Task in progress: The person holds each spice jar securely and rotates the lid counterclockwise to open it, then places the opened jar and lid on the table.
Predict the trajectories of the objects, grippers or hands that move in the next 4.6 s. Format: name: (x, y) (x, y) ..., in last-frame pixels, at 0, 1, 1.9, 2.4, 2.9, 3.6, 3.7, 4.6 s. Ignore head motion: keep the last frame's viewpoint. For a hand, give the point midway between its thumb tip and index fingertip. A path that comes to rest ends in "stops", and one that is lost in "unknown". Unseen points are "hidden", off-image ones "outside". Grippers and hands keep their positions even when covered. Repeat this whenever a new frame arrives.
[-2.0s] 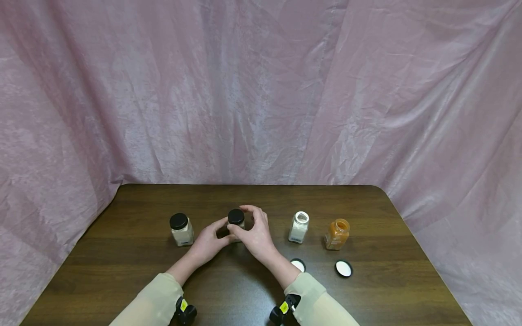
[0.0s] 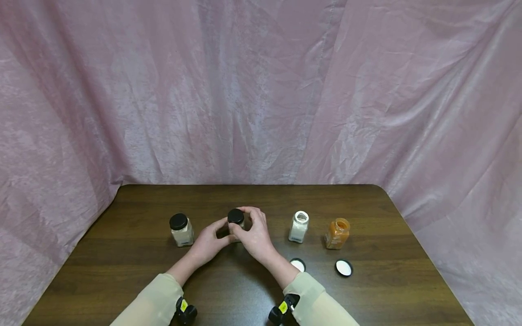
black jar lid with white liner: (236, 216) (235, 215) (243, 207) (256, 210) (248, 233) (240, 265) (241, 267) (235, 269)
right hand: (231, 217) (231, 216) (238, 205) (250, 209) (241, 232) (236, 262) (236, 265) (231, 270)

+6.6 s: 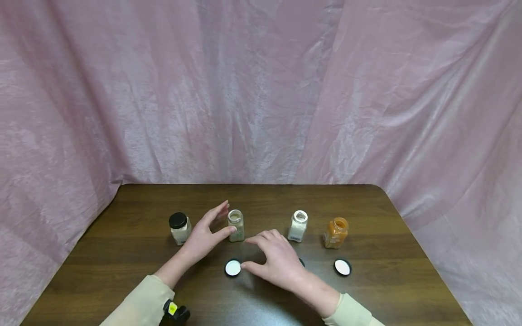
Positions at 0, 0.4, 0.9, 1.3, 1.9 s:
left hand: (228, 214) (208, 202) (163, 207) (171, 223) (179, 225)
right hand: (242, 252) (244, 231) (221, 224) (195, 226) (180, 214)

